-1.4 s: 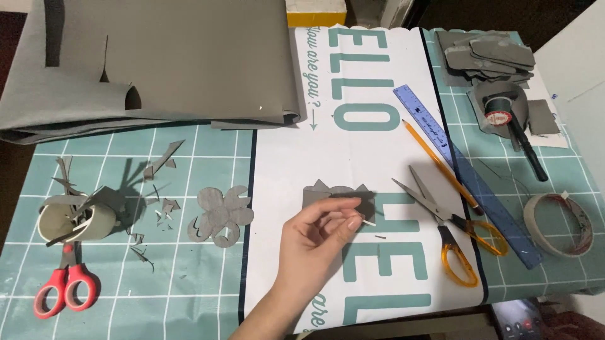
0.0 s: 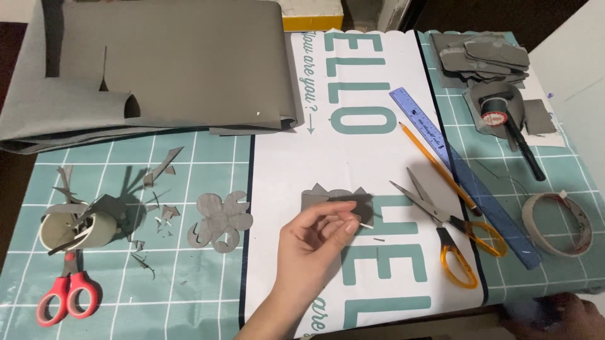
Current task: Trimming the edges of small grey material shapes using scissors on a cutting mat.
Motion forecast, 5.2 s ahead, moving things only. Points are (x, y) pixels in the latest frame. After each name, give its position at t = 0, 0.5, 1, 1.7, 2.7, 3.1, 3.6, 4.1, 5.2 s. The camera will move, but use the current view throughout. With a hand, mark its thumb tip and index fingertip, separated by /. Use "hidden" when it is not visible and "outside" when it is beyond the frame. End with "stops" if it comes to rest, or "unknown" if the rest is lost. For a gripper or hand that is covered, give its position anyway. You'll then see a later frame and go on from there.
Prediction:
orange-handled scissors: (446, 224) (446, 224) (446, 224) (446, 224) (454, 230) (408, 278) (391, 261) (386, 253) (392, 234)
thin white tape strip: (365, 226) (374, 251) (375, 257) (338, 246) (348, 245) (367, 231) (359, 220) (349, 213) (355, 210)
left hand: (355, 227)/(352, 207) (352, 246)/(349, 219) (340, 243)/(336, 224) (338, 256)/(343, 253) (339, 247)/(345, 244) (356, 234)/(363, 224) (349, 220)/(358, 207) (338, 213)/(354, 202) (345, 215)/(353, 201)
right hand: (493, 315)/(545, 301) (442, 292)/(428, 269) (398, 269)/(398, 261) (453, 236)/(460, 227) (456, 256)/(483, 249) (400, 291)/(391, 292) (379, 292)/(388, 286) (387, 254)/(388, 281) (380, 272)/(387, 262)

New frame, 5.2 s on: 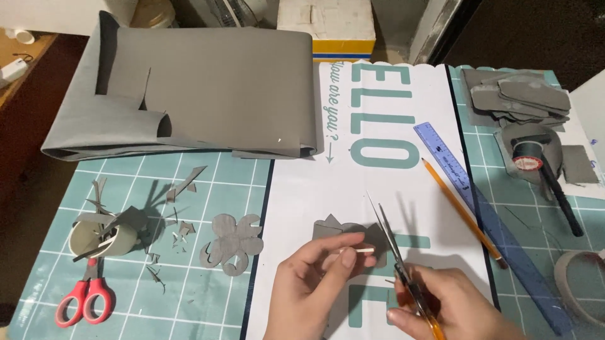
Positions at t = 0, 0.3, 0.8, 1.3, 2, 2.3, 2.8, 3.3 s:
orange-handled scissors: (405, 276) (405, 292) (392, 307) (384, 303) (495, 289) (473, 279) (390, 315) (384, 313)
thin white tape strip: (364, 250) (363, 252) (366, 253) (365, 252) (375, 283) (371, 275) (363, 259) (367, 258)
left hand: (353, 255)/(363, 240) (353, 254)/(357, 249) (355, 259)/(368, 248) (353, 259)/(365, 248) (371, 300)/(371, 279) (338, 295)/(350, 302) (352, 265)/(358, 248) (354, 264)/(365, 252)
right hand: (389, 315)/(397, 305) (391, 334)/(395, 318) outside/(382, 325) outside/(384, 337) (402, 314)/(420, 303) (423, 315)/(429, 298) outside outside

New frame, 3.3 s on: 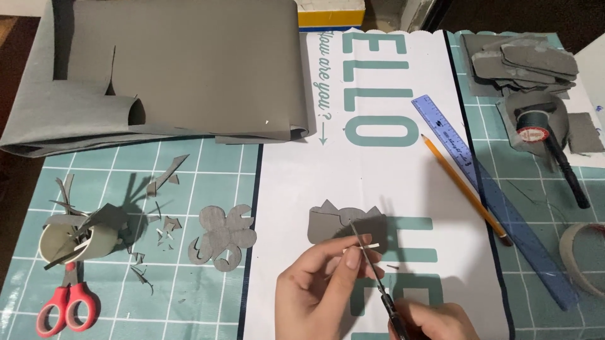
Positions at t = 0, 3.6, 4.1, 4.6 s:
orange-handled scissors: (386, 297) (492, 265) (450, 267) (481, 275)
thin white tape strip: (369, 246) (399, 276) (357, 276) (396, 275)
left hand: (355, 254)/(366, 240) (113, 255)/(103, 249) (356, 319)/(340, 333) unknown
right hand: (379, 339)/(388, 335) (415, 298)/(426, 280) (380, 311)/(421, 313) (424, 269)/(416, 254)

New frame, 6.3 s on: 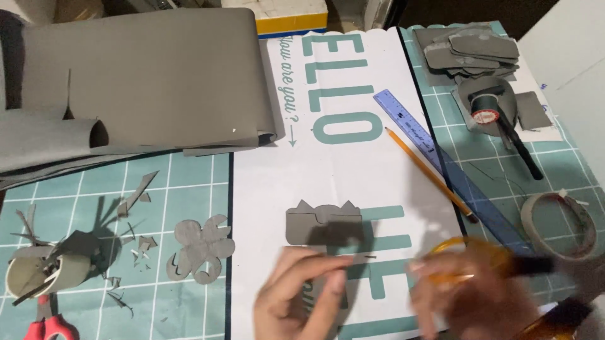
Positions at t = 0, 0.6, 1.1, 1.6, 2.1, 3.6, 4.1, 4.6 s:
orange-handled scissors: (529, 283) (494, 282) (438, 279) (383, 294) (445, 278) (393, 312) (397, 322) (399, 326)
thin white tape strip: hidden (360, 271) (351, 260) (342, 249) (369, 264) (339, 253) (331, 254) (332, 257)
left hand: (340, 273)/(346, 259) (349, 267)/(346, 262) (328, 255)/(328, 253) (341, 261)/(330, 237) (364, 272)/(363, 264) (335, 264)/(333, 252) (326, 260)/(326, 252) (327, 263)/(330, 255)
right hand: (502, 272)/(488, 290) (456, 279)/(449, 306) (424, 286)/(399, 305) (369, 324)/(375, 328) (376, 287)/(396, 295) (411, 334)/(414, 334) outside outside

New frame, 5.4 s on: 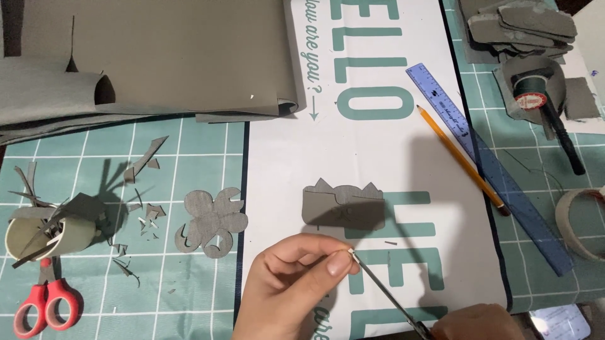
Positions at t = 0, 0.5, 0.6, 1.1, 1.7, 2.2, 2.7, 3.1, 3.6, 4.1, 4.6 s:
orange-handled scissors: (412, 321) (422, 322) (447, 294) (475, 231) (492, 225) stops
thin white tape strip: (352, 252) (346, 251) (343, 247) (371, 260) (401, 280) (410, 296) (400, 285) (393, 277) (379, 269) (383, 272) (389, 233)
tiny grey sliver: (390, 243) (390, 243) (390, 243) (390, 243) (390, 243) (390, 243) (390, 243) (390, 243) (388, 242) (402, 261) hidden
left hand: (346, 260)/(348, 249) (337, 255)/(341, 248) (333, 252)/(339, 242) (361, 261)/(368, 252) (402, 293)/(395, 273) (410, 300)/(401, 269) (407, 301)/(399, 267) (393, 289)/(386, 258) (373, 281)/(376, 261) (377, 283)/(381, 265) (402, 285)/(402, 282)
right hand: outside outside (437, 321)/(439, 313) (486, 267)/(507, 247) (448, 290)/(437, 271) (418, 295)/(411, 293) (426, 279)/(424, 275) (435, 245)/(423, 233) (398, 251)/(404, 214) (410, 260)/(407, 231) (407, 290)/(403, 251)

